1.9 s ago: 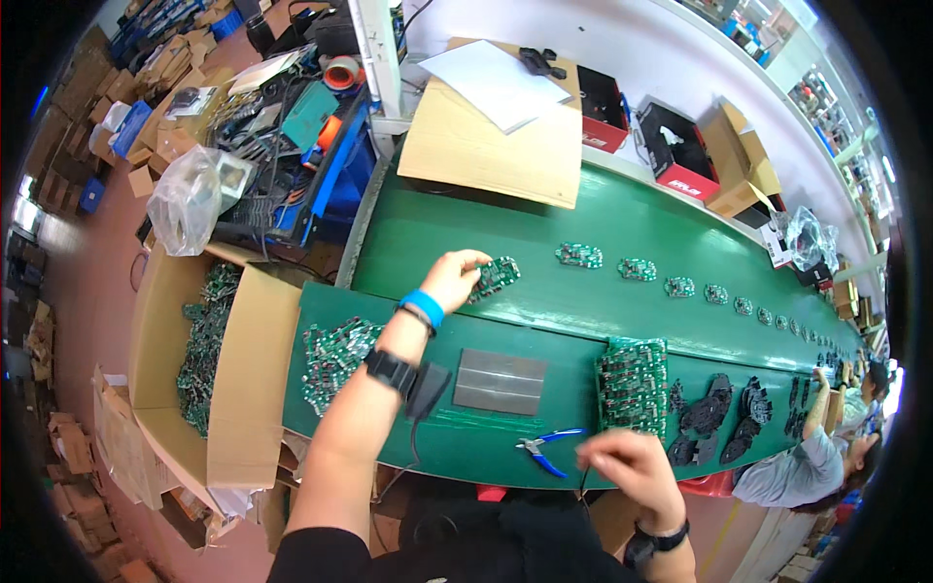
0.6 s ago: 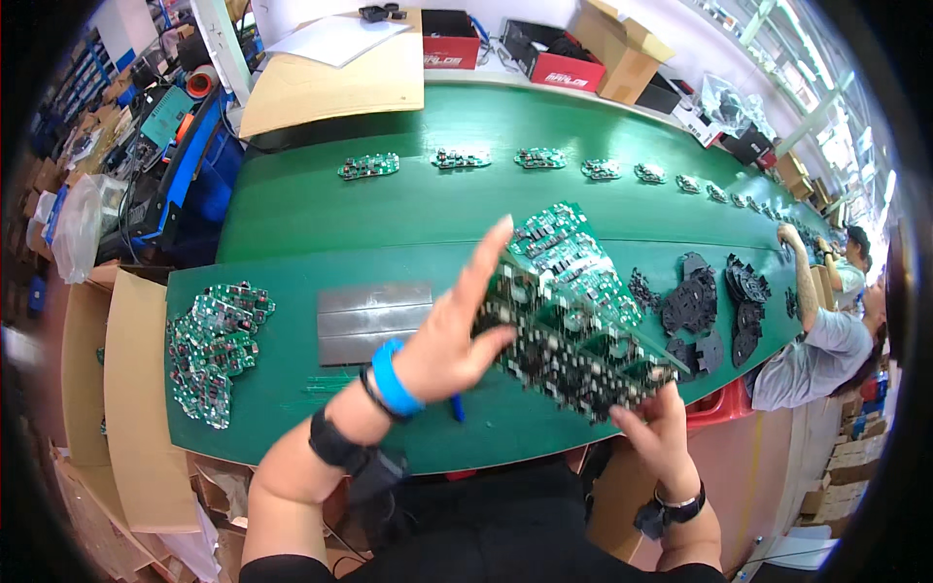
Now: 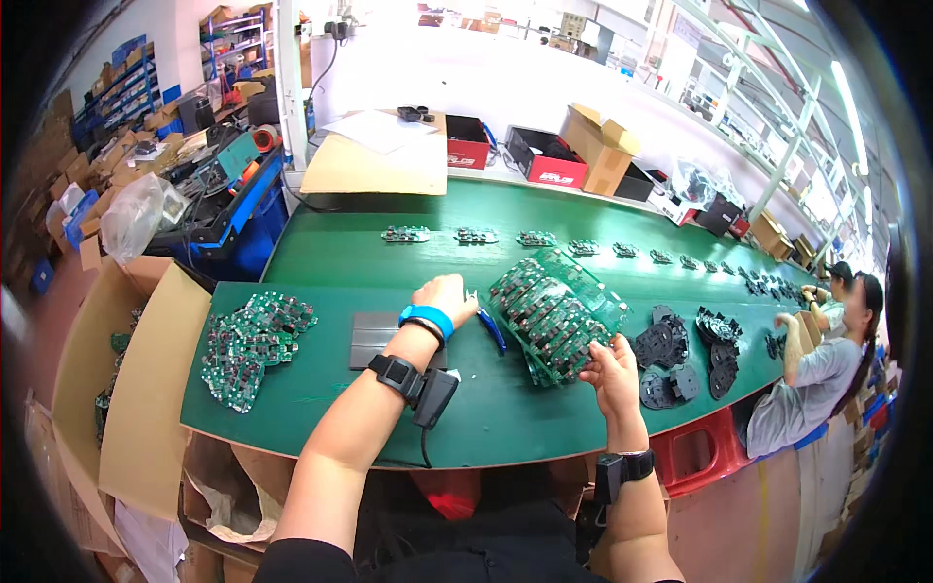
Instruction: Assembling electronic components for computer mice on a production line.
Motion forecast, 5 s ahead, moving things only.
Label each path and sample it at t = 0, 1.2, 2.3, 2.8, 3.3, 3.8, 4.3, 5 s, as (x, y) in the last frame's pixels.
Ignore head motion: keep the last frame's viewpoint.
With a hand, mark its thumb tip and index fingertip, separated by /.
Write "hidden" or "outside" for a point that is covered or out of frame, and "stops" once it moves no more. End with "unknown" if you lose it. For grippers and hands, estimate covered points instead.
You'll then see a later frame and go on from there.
large green circuit board panel: (557, 310) (548, 306) (537, 298) stops
blue-handled cutting pliers: (485, 319) (457, 377) stops
black plastic mouse base: hidden (645, 341) (590, 304) (603, 370) (511, 432) (504, 420) stops
left hand: (469, 303)/(457, 291) (531, 467)/(524, 463) (520, 292)/(488, 278) (574, 397)/(560, 346) (521, 450)/(518, 415) (515, 448)/(512, 422) stops
right hand: (594, 342)/(597, 335) (658, 342)/(646, 319) (595, 303)/(585, 304) (620, 364)/(612, 361) (604, 341)/(605, 339) (600, 369)/(602, 368) (531, 451)/(533, 444) (530, 451)/(532, 445)

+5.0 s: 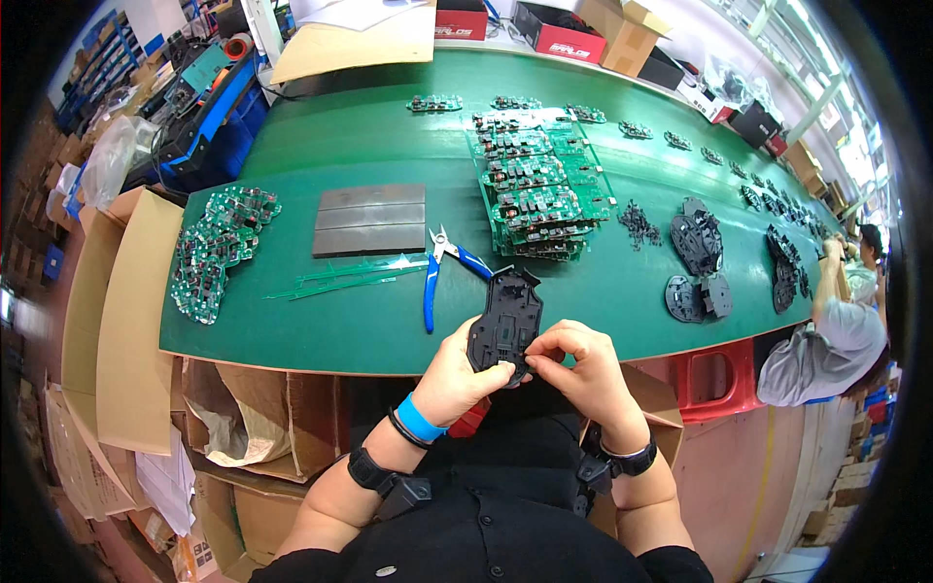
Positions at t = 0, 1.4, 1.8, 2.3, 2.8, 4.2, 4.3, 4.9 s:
black plastic mouse base: (506, 322) (516, 328) (529, 339) (585, 321) (740, 285) (757, 271) stops
black plastic mouse base: (714, 296) (714, 296) (714, 296) (714, 296) (714, 296) (558, 315) (562, 313) (569, 312)
left hand: (514, 366)/(517, 321) (522, 376)/(525, 336) (532, 381)/(537, 343) (588, 366)/(587, 324) (580, 332)/(582, 327) (578, 329)/(574, 299) (580, 332)/(575, 299) (585, 344)/(586, 307)
right hand: (534, 360)/(537, 352) (530, 368)/(550, 302) (541, 364)/(562, 308) (598, 345)/(610, 298) (749, 292)/(751, 293) (628, 250)/(635, 248) (630, 249)/(635, 247) (602, 346)/(604, 342)

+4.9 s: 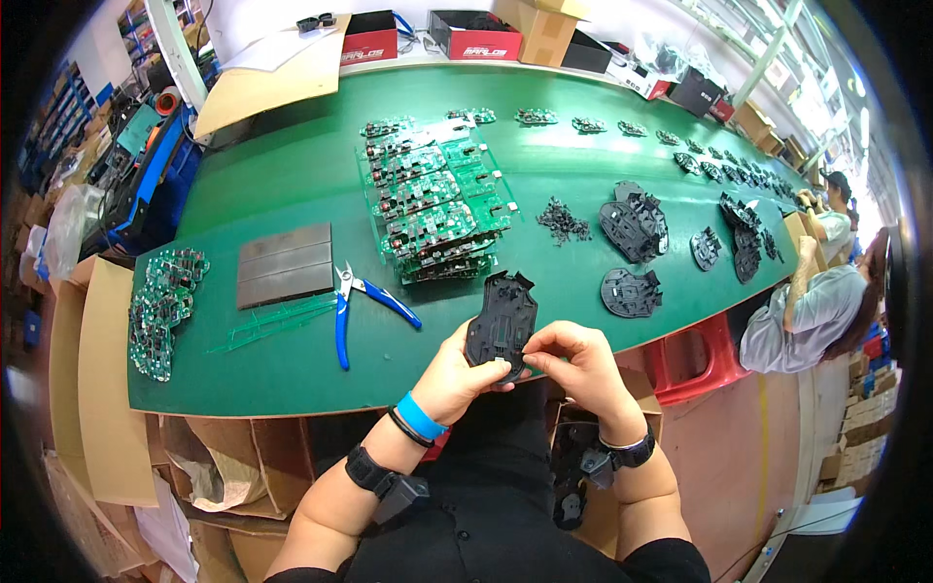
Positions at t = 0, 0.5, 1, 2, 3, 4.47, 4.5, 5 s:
black plastic mouse base: (500, 325) (500, 325) (506, 324) (510, 322) (695, 231) stops
black plastic mouse base: (631, 230) (631, 230) (631, 230) (631, 230) (623, 230) (498, 317) (499, 318) (510, 318)
left hand: (508, 361)/(508, 320) (510, 363)/(508, 325) (517, 364)/(513, 328) (527, 362)/(517, 322) (520, 361)/(526, 352) (506, 353)/(507, 317) (505, 353)/(506, 317) (518, 355)/(517, 320)
right hand: (530, 360)/(531, 355) (522, 360)/(526, 345) (522, 358)/(535, 301) (529, 353)/(547, 301) (643, 235)/(648, 237) (558, 297)/(556, 290) (550, 317)/(547, 307) (534, 351)/(532, 345)

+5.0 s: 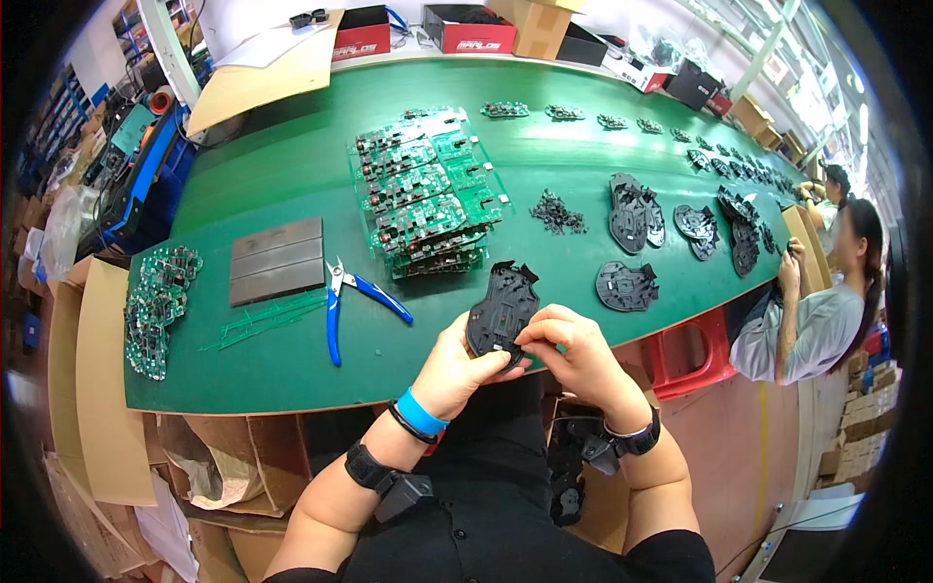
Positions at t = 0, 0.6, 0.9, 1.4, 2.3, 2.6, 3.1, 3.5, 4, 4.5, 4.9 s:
black plastic mouse base: (503, 312) (507, 314) (503, 314) (591, 270) (710, 252) stops
small green circuit board: hidden hidden hidden hidden hidden (187, 254) (259, 151) (337, 151) (329, 158) (367, 122) (371, 88)
small green circuit board: hidden hidden hidden hidden hidden hidden (245, 120) (331, 131) (258, 160) (254, 165) (267, 167)
left hand: (512, 350)/(512, 314) (516, 352)/(512, 322) (515, 351)/(510, 320) (509, 353)/(505, 319) (181, 277)/(164, 236) (177, 269)/(175, 241) (245, 127)/(239, 123) (329, 136)/(320, 144) (252, 155)/(237, 165) (359, 140)/(360, 128) (282, 142)/(262, 134)
right hand: (528, 346)/(527, 340) (519, 344)/(548, 295) (518, 343)/(540, 286) (598, 296)/(619, 253) (715, 255)/(726, 258) (723, 266)/(739, 263) (712, 278)/(729, 272) (712, 289)/(728, 278) stops

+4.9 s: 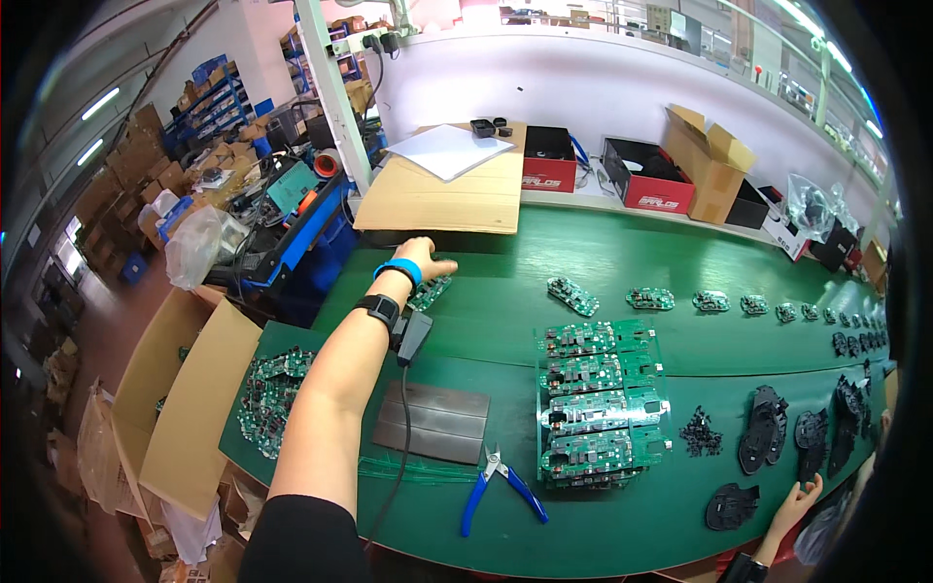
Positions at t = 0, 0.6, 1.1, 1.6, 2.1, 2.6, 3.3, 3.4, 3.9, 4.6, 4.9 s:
small green circuit board: (573, 296) (573, 296) (573, 296) (573, 296) (573, 296) (573, 296) (603, 297) (605, 289) (621, 301) stops
small green circuit board: (430, 289) (473, 278) (484, 274) (484, 269) (492, 272) (500, 253) (498, 282) (498, 282) (518, 277) (555, 346) (555, 346)
small green circuit board: hidden (462, 286) (471, 283) (468, 263) (409, 275) (432, 282) stops
left hand: (451, 268)/(429, 249) (444, 272)/(435, 241) (457, 282)/(456, 277) (454, 270)/(456, 269) (398, 278)/(395, 251) (496, 260)/(498, 246) (585, 309)/(601, 286) (589, 310)/(598, 289) (508, 290)/(514, 266) (538, 519)/(554, 502) (552, 566)/(563, 560)
right hand: (801, 486)/(818, 474) (799, 484)/(816, 472) (796, 484)/(812, 470) (797, 484)/(813, 469) (797, 483)/(811, 469) (796, 485)/(808, 471) (791, 491)/(800, 480) (791, 492)/(800, 482) (793, 484)/(801, 475) (724, 493)/(742, 465) (724, 513)/(754, 470)

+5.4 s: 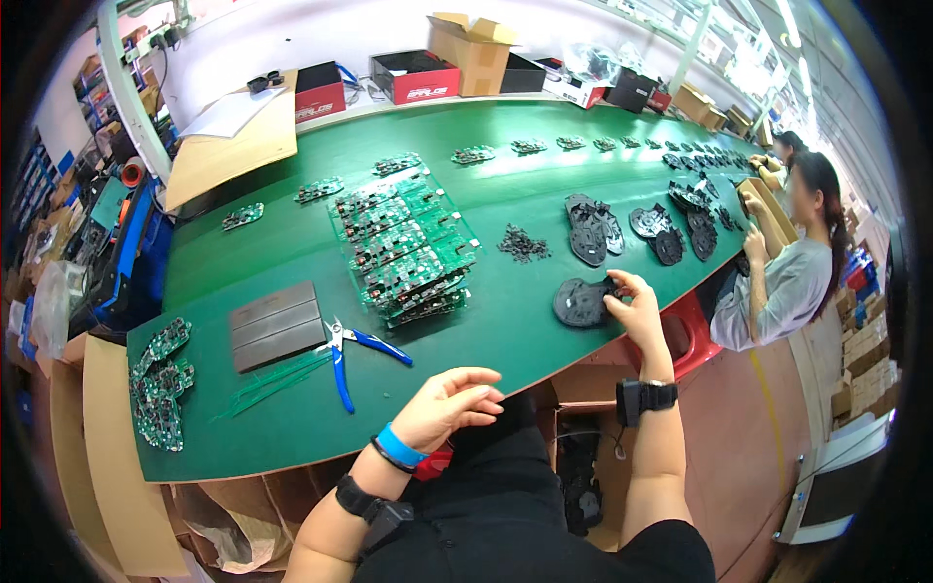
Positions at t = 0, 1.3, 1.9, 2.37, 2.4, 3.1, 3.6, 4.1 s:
black plastic mouse base: (585, 302) (456, 355) (460, 356) (460, 354) (462, 354) (467, 344) (686, 231) (665, 234)
left hand: (484, 387)/(496, 379) (471, 386)/(467, 352) (475, 386)/(470, 356) (478, 387)/(472, 359) (477, 387)/(471, 359) (480, 377)/(468, 349) (483, 382)/(489, 374) unknown
right hand: (610, 300)/(610, 273) (509, 359)/(508, 353) (491, 380)/(490, 372) (487, 381)/(491, 351) (485, 381)/(490, 344) (488, 369)/(497, 316) (672, 236)/(687, 236) (617, 222)/(623, 221)

